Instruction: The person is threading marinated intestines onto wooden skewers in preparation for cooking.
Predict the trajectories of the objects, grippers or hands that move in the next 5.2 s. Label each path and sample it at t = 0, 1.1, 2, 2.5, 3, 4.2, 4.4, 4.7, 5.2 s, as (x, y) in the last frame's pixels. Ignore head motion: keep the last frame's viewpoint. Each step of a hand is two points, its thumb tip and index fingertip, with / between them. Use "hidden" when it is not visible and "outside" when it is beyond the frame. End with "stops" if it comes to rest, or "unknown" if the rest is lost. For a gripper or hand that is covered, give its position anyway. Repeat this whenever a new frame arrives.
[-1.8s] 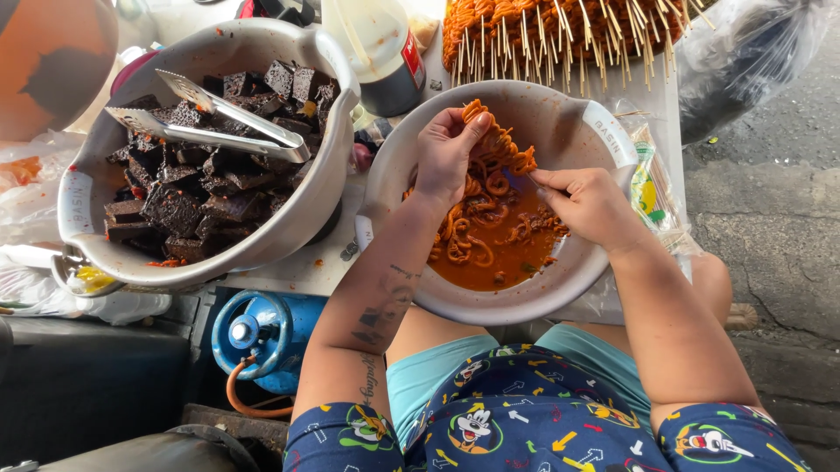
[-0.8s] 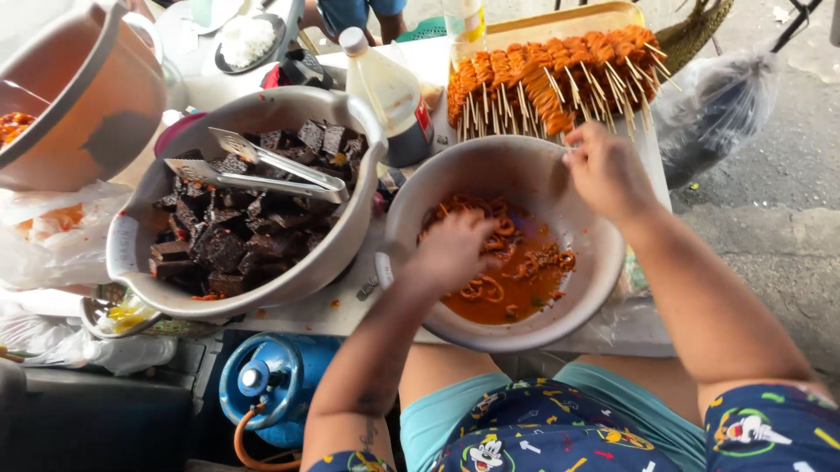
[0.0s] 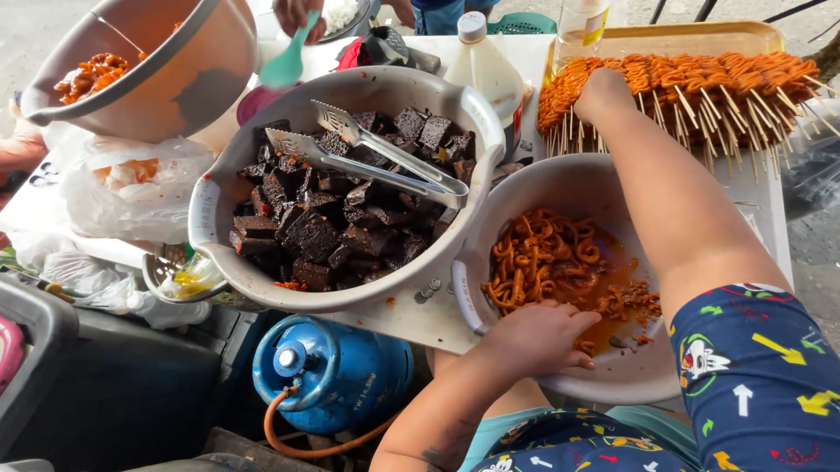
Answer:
wooden skewer: hidden hidden hidden hidden (737, 253) hidden hidden hidden (630, 243)
left hand: (594, 365)/(597, 314) (583, 343)/(583, 304) (566, 242)/(573, 224) (649, 260)/(639, 238) (559, 222)/(569, 220) (601, 252)/(605, 248) (584, 265)/(571, 256) (583, 264)/(577, 252) (574, 262)/(582, 263)
right hand: (585, 105)/(594, 102) (784, 377)/(774, 366) (778, 410)/(775, 397) unknown

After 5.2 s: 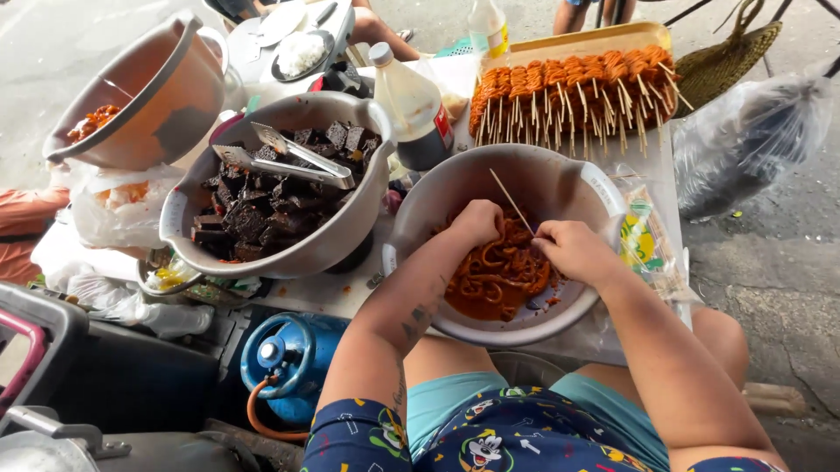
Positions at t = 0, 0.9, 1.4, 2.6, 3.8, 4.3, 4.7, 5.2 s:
wooden skewer: (513, 203) (533, 182) (521, 197) stops
long marinated intestine strand: hidden (512, 183) (495, 174) (492, 175) (517, 181) (498, 180) (497, 181) (508, 180)
left hand: (495, 234)/(502, 234) (518, 179)/(520, 177) (497, 167)/(490, 170) (494, 171)/(480, 164) (504, 169)/(502, 176) (483, 164)/(475, 164) (487, 164)/(485, 166) (502, 171)/(495, 177)
right hand: (539, 240)/(538, 246) (541, 223)/(531, 209) (544, 234)/(534, 215) (543, 230)/(536, 213) (541, 226)/(530, 207) (545, 234)/(530, 216) stops

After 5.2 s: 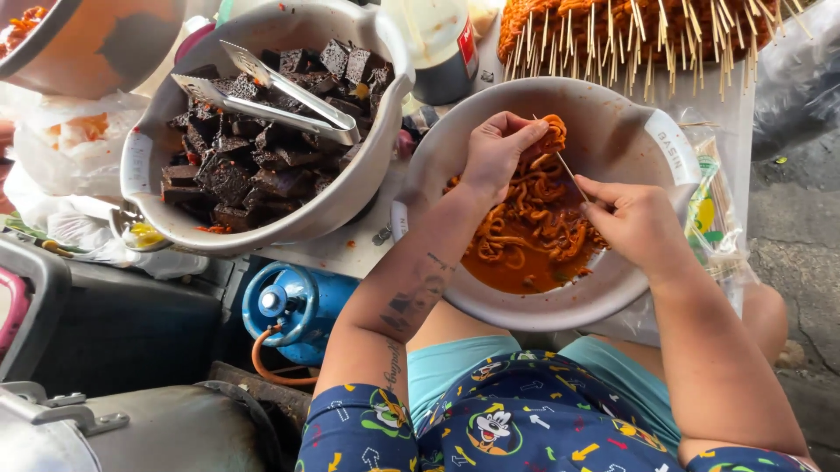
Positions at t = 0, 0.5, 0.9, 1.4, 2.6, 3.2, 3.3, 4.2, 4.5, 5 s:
wooden skewer: (560, 159) (551, 177) (554, 170) (564, 164) (568, 164) (559, 173) (560, 174) (566, 169) (567, 166) (570, 158)
long marinated intestine strand: (550, 135) (538, 158) (535, 150) (546, 139) (555, 134) (545, 155) (543, 156) (547, 147) (551, 144) (563, 143)
left hand: (544, 123)/(533, 129) (547, 131)/(529, 132) (525, 110)/(509, 115) (522, 116)/(508, 113) (546, 121)/(537, 125) (537, 116)/(522, 123) (531, 115)/(515, 123) (527, 112)/(521, 115) (528, 110)/(519, 117) (553, 123)/(541, 129)

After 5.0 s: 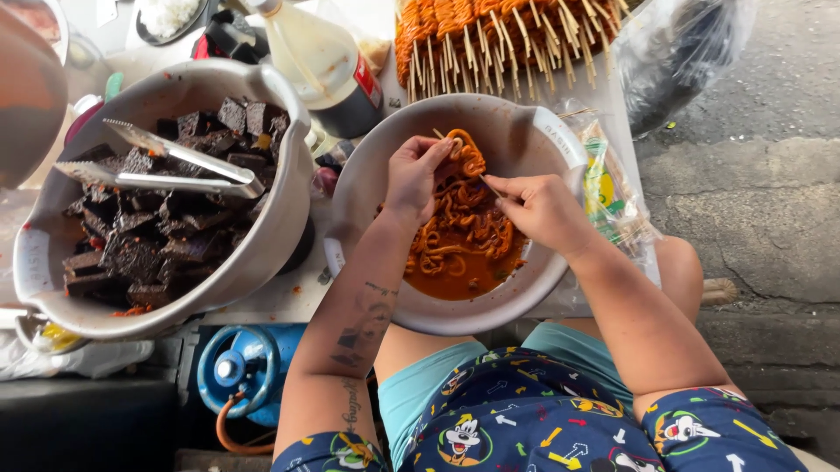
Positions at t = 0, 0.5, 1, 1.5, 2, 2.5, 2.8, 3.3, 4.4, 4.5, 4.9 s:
wooden skewer: (472, 168) (472, 178) (473, 176) (474, 175) (476, 162) (470, 159) (494, 162) (495, 166) (485, 158) stops
long marinated intestine strand: (465, 155) (458, 164) (459, 163) (459, 162) (471, 157) (464, 155) (488, 153) (490, 157) (480, 151) (479, 149) (475, 145)
left hand: (450, 139)/(442, 146) (420, 131)/(408, 134) (420, 131)/(416, 136) (429, 133)/(424, 141) (460, 140)/(453, 144) (475, 152)/(469, 146) (480, 185)/(478, 181) (425, 170)/(430, 169) (425, 184)/(433, 179) (431, 188)/(429, 184) (429, 193)/(413, 184)
right hand: (502, 200)/(485, 178) (502, 206)/(485, 186) (502, 204)/(483, 183) (504, 203)/(486, 183) (500, 196)/(485, 179) (497, 194)/(487, 174) (501, 190)/(498, 173) (502, 191)/(501, 172) (498, 195)/(497, 176) stops

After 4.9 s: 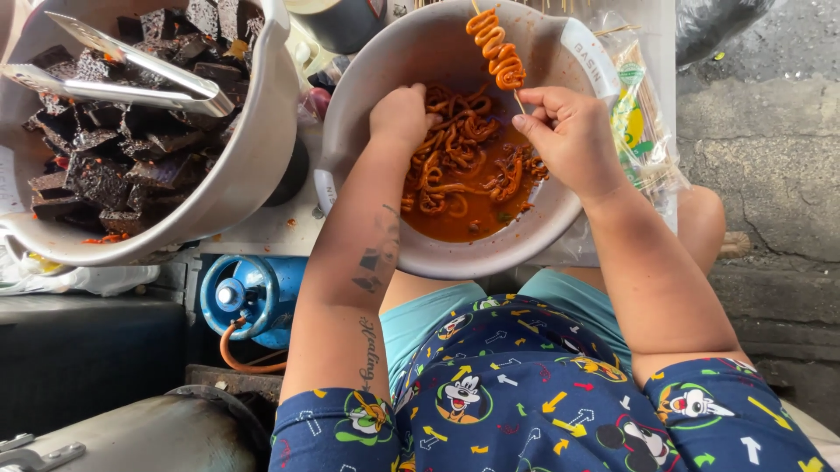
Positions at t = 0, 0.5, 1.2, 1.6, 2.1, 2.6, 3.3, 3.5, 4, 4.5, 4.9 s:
wooden skewer: (504, 63) (491, 79) (482, 91) (484, 91) (485, 94) (468, 116) (486, 87) (485, 88) (488, 84) (478, 93) (487, 73)
long marinated intestine strand: (497, 51) (484, 70) (474, 84) (478, 83) (479, 88) (464, 113) (481, 83) (480, 83) (483, 78) (475, 89) (484, 69)
short marinated intestine strand: (444, 76) (447, 59) (433, 38) (446, 48) (449, 61) (436, 56) (419, 39) (423, 40) (439, 41) (443, 54) (456, 32)
left hand: (439, 114)/(422, 102) (438, 60)/(449, 49) (423, 35)/(418, 35) (439, 34)/(432, 49) (449, 53)/(438, 63) (431, 39)/(415, 56) (432, 38)/(411, 56) (440, 41)/(418, 58) (446, 50)/(451, 56) (437, 70)/(439, 81) (429, 48)/(443, 53)
right hand: (518, 118)/(518, 93) (513, 127)/(510, 103) (510, 134)/(501, 112) (510, 130)/(502, 113) (513, 131)/(506, 114) (505, 141)/(493, 128) (519, 129)/(510, 114) (519, 130)/(510, 115) (517, 128)/(508, 114) (511, 132)/(502, 117) (520, 120)/(509, 105)

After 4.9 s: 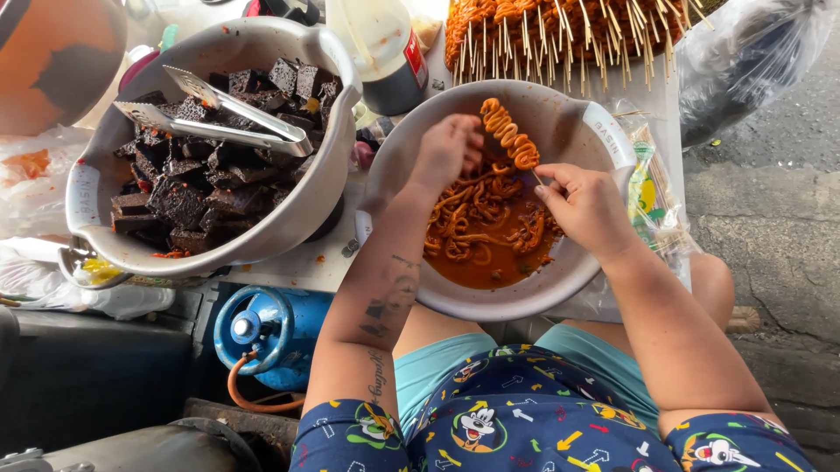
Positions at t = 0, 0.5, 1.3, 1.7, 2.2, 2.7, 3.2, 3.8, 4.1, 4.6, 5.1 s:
wooden skewer: (518, 147) (514, 159) (520, 142) (524, 135) (517, 104) hidden hidden hidden hidden hidden hidden
long marinated intestine strand: (516, 143) (512, 157) (518, 140) (523, 134) (514, 101) hidden hidden hidden hidden hidden hidden
short marinated intestine strand: (493, 113) (488, 134) (494, 109) (500, 100) (497, 69) hidden hidden hidden hidden hidden hidden
left hand: (468, 123)/(479, 127) (481, 113)/(484, 121) (526, 128)/(516, 124) (541, 147)/(528, 138) (509, 189)/(493, 147) (485, 232)/(507, 172) (482, 226)/(506, 176) (496, 226)/(501, 170) (493, 224)/(506, 165) (477, 196)/(498, 174) (491, 175)/(495, 174)
right hand: (545, 187)/(536, 174) (542, 191)/(533, 180) (544, 179)/(539, 169) (545, 175)/(543, 167) (541, 166)/(538, 137) (538, 35)/(539, 27) (443, 234)/(452, 232) (558, 408)/(560, 389) (667, 415)/(663, 360) (652, 265)/(662, 258) (664, 267)/(666, 259)

